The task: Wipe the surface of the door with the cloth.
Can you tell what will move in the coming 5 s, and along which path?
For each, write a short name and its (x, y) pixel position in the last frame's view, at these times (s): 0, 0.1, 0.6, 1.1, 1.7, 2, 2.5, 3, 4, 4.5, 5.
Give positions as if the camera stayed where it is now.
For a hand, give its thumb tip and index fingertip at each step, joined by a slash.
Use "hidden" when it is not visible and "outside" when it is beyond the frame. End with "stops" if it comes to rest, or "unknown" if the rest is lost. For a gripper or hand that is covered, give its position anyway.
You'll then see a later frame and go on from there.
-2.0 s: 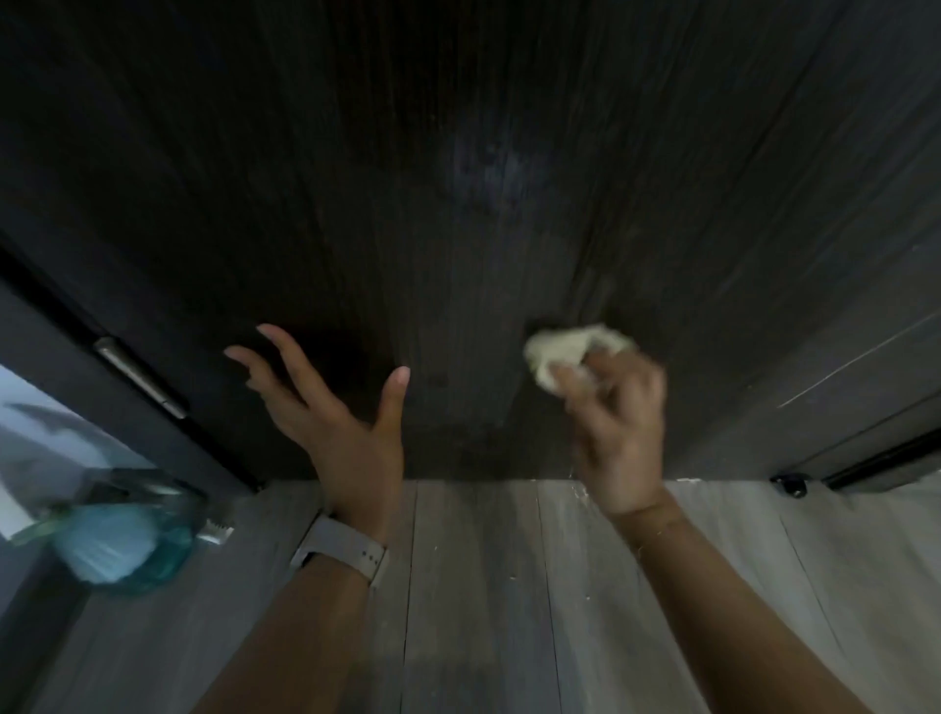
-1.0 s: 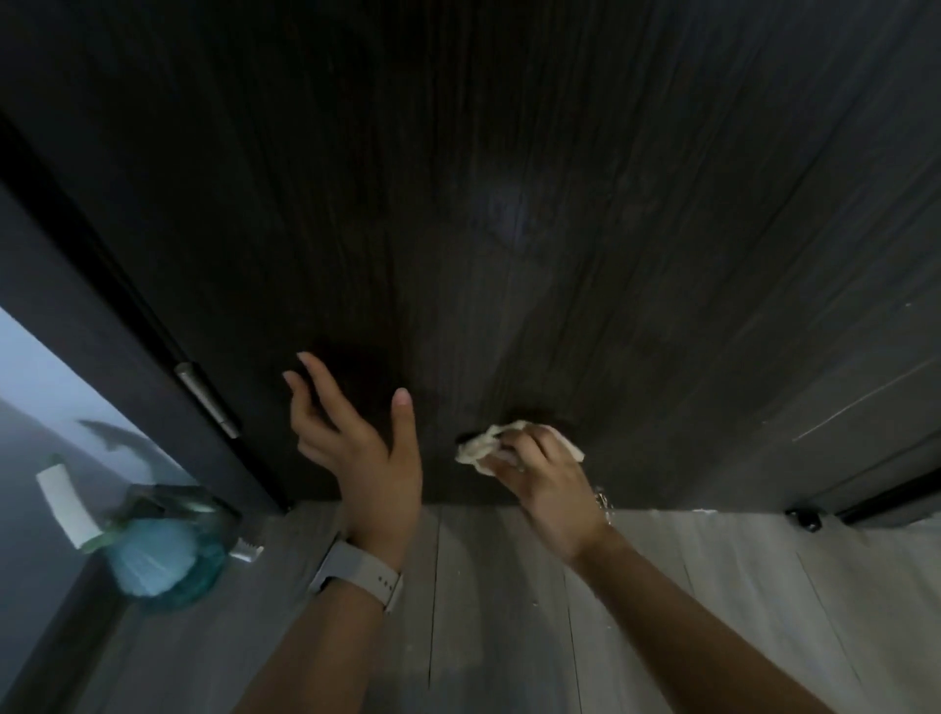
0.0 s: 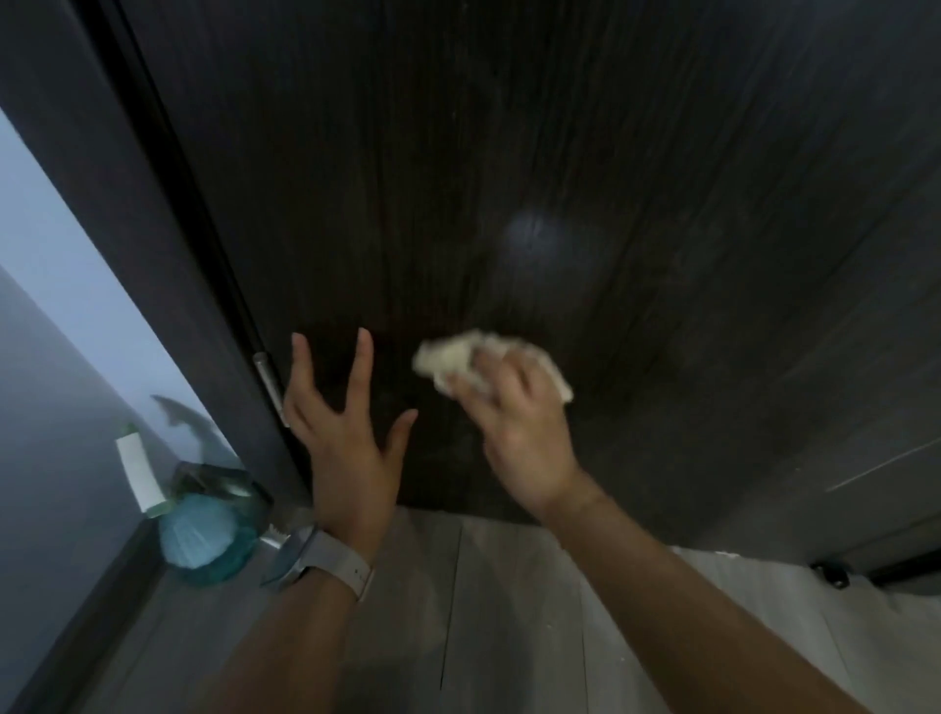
cream cleaning cloth: (478, 361) (489, 460) (463, 392) (487, 352) (523, 359) (541, 300) (573, 176) (472, 133) hidden hidden hidden
left hand: (415, 407)/(354, 330) (397, 389)/(320, 323) (376, 364)/(326, 308) (378, 363)/(334, 306) (417, 368)/(336, 308) (419, 365)/(336, 310) (408, 365)/(331, 306) (353, 305)/(290, 217) unknown
right hand: (478, 382)/(454, 362) (477, 490)/(460, 471) (473, 429)/(445, 390) (501, 412)/(471, 352) (550, 418)/(513, 350) (548, 353)/(513, 295) (576, 247)/(534, 164) (479, 197)/(429, 126) unknown

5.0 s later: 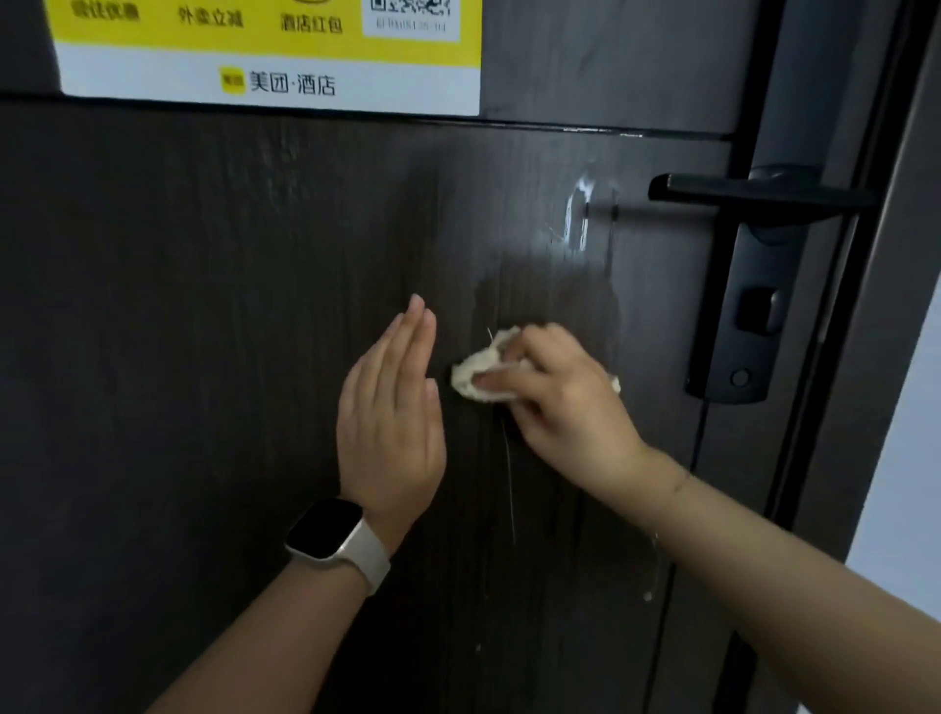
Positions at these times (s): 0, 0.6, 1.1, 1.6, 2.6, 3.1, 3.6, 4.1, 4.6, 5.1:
cream cleaning cloth: (496, 368) (496, 288) (499, 344) (500, 365) (496, 308) (447, 260) (483, 181) (433, 168) (498, 496) (514, 527)
left hand: (426, 376)/(418, 307) (397, 308)/(389, 236) (397, 308)/(388, 234) (398, 308)/(389, 234) (394, 303)/(385, 232) (395, 304)/(387, 233) (394, 306)/(386, 238) (378, 301)/(354, 230) (409, 393)/(412, 325) (440, 456)/(438, 398)
right hand: (510, 381)/(486, 374) (496, 306)/(495, 296) (506, 370)/(502, 361) (514, 384)/(503, 377) (495, 321)/(497, 319) (463, 277)/(450, 252) (507, 219)/(478, 160) (451, 205)/(420, 156) (514, 515)/(484, 492) (528, 550)/(505, 521)

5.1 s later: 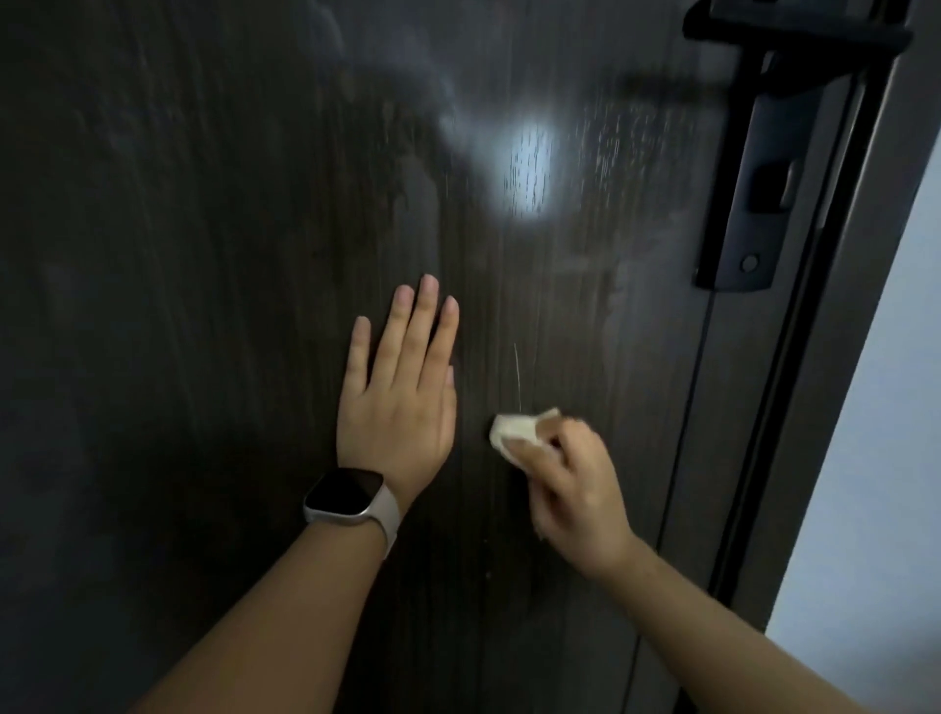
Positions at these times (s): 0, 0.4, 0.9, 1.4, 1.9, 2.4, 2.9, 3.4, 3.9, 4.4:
cream cleaning cloth: (522, 436) (515, 326) (523, 409) (531, 455) (525, 404) (535, 376) (545, 446) (533, 404) (553, 400) (563, 416)
right hand: (537, 458)/(513, 429) (535, 354)/(505, 326) (536, 431)/(516, 402) (523, 465)/(528, 447) (503, 398)/(512, 386) (530, 372)/(526, 381) (534, 430)/(537, 446) (520, 390)/(527, 405) (534, 383)/(545, 397) (541, 395)/(554, 406)

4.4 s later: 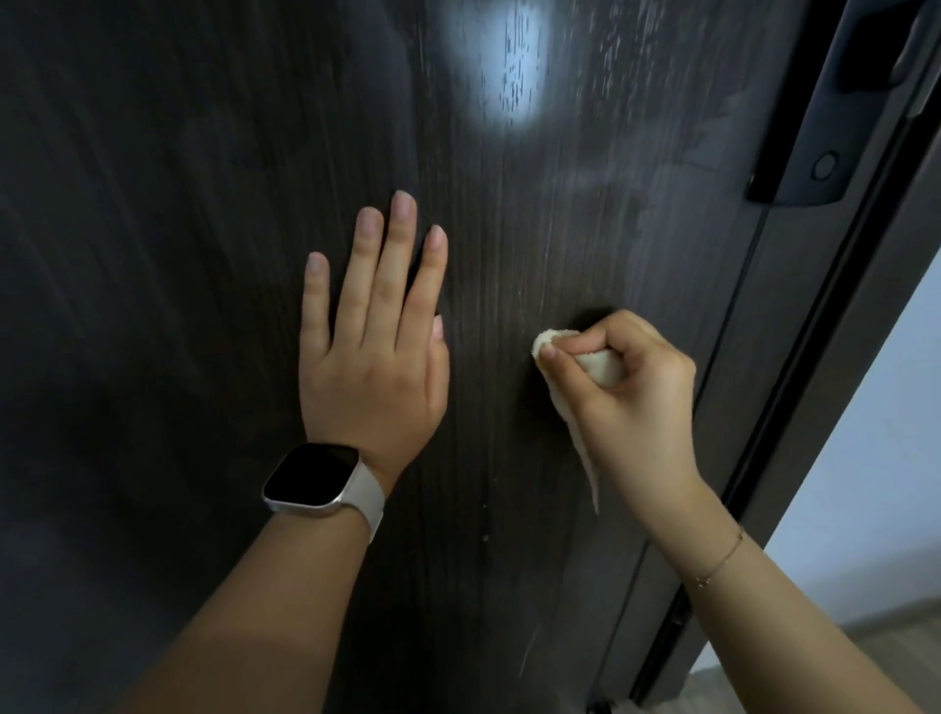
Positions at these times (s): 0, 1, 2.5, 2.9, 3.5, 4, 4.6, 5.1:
cream cleaning cloth: (576, 371) (556, 366) (555, 387) (546, 389) (533, 306) (585, 261) (544, 390) (562, 311)
right hand: (549, 346)/(565, 360) (535, 339)/(548, 355) (536, 357)/(551, 381) (520, 378)/(536, 360) (528, 276)/(528, 298) (581, 233)/(582, 252) (533, 364)/(542, 388) (547, 277)/(557, 300)

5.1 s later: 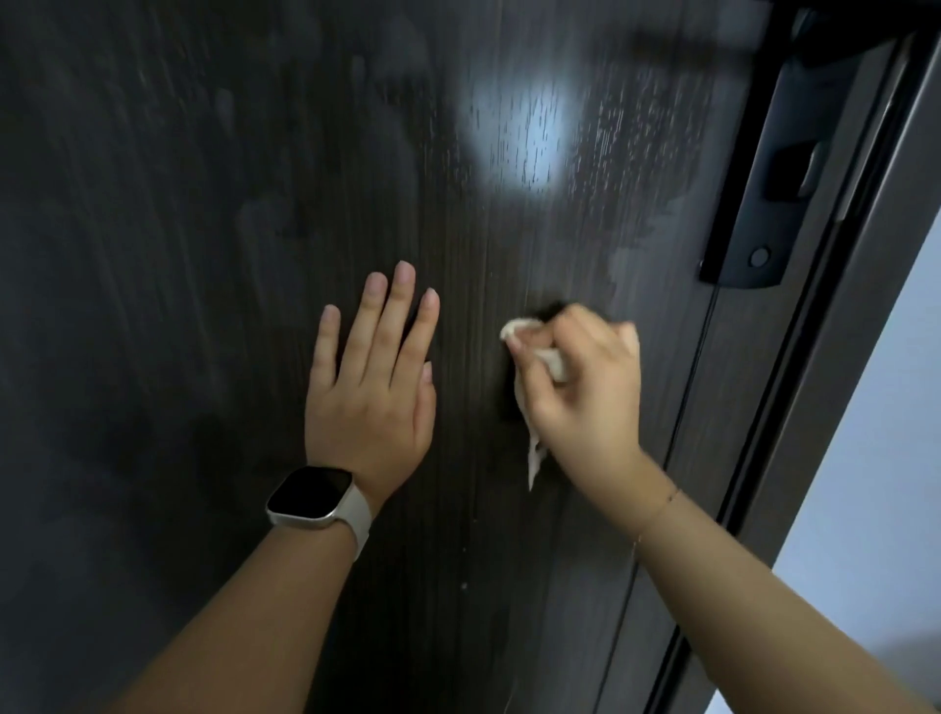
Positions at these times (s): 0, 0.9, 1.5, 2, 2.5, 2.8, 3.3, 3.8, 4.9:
cream cleaning cloth: (535, 365) (522, 422) (514, 411) (531, 425) (519, 417) (515, 414) (546, 405) (545, 370) (574, 561)
left hand: (417, 356)/(416, 284) (419, 358)/(418, 286) (417, 357)/(417, 288) (418, 357)/(419, 286) (416, 354)/(416, 284) (416, 354)/(416, 284) (419, 357)/(419, 287) (419, 356)/(417, 285) (416, 630)/(385, 549)
right hand: (524, 335)/(531, 355) (504, 354)/(512, 371) (510, 334)/(519, 356) (514, 346)/(526, 370) (508, 339)/(520, 365) (502, 334)/(512, 359) (529, 324)/(544, 354) (535, 285)/(550, 317) (570, 555)/(574, 529)

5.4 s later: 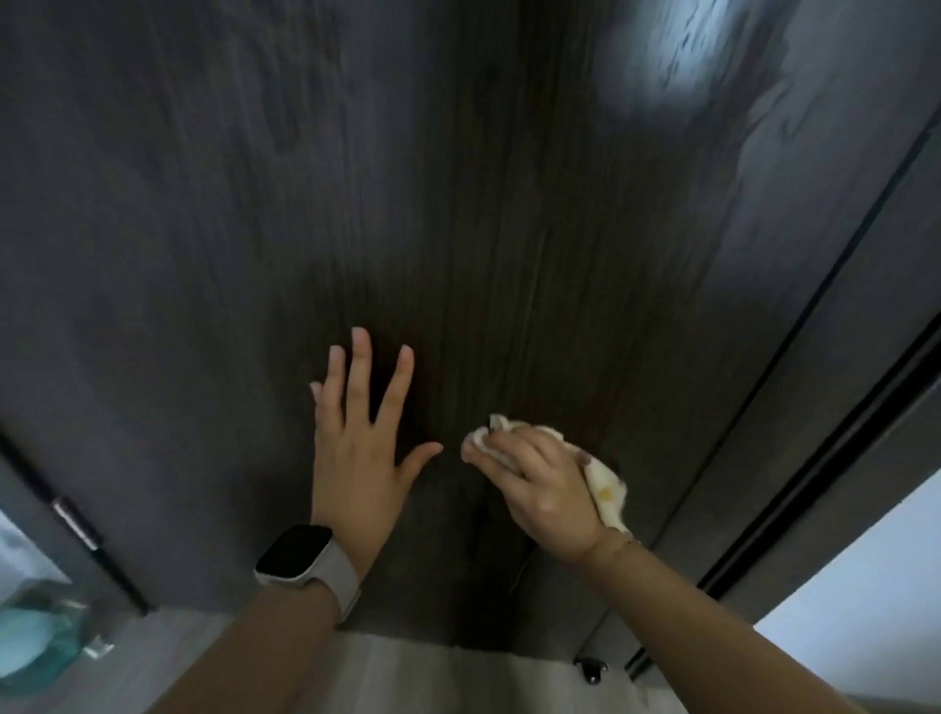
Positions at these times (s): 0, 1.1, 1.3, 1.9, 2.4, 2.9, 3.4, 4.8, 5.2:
cream cleaning cloth: (551, 456) (433, 381) (493, 391) (545, 534) (565, 525) (554, 534) (533, 568) (483, 605) (476, 603)
left hand: (435, 440)/(399, 343) (380, 435)/(357, 315) (393, 438)/(372, 321) (484, 513)/(497, 447) (467, 534)/(465, 476) (462, 529)/(462, 472) (462, 533)/(461, 470) (471, 532)/(455, 470) (473, 533)/(455, 469)
right hand: (495, 453)/(472, 434) (432, 384)/(425, 383) (488, 408)/(478, 406) (539, 549)/(529, 529) (570, 516)/(572, 506) (552, 530)/(553, 522) (533, 566)/(532, 556) (512, 586)/(514, 582) (507, 591)/(508, 586)

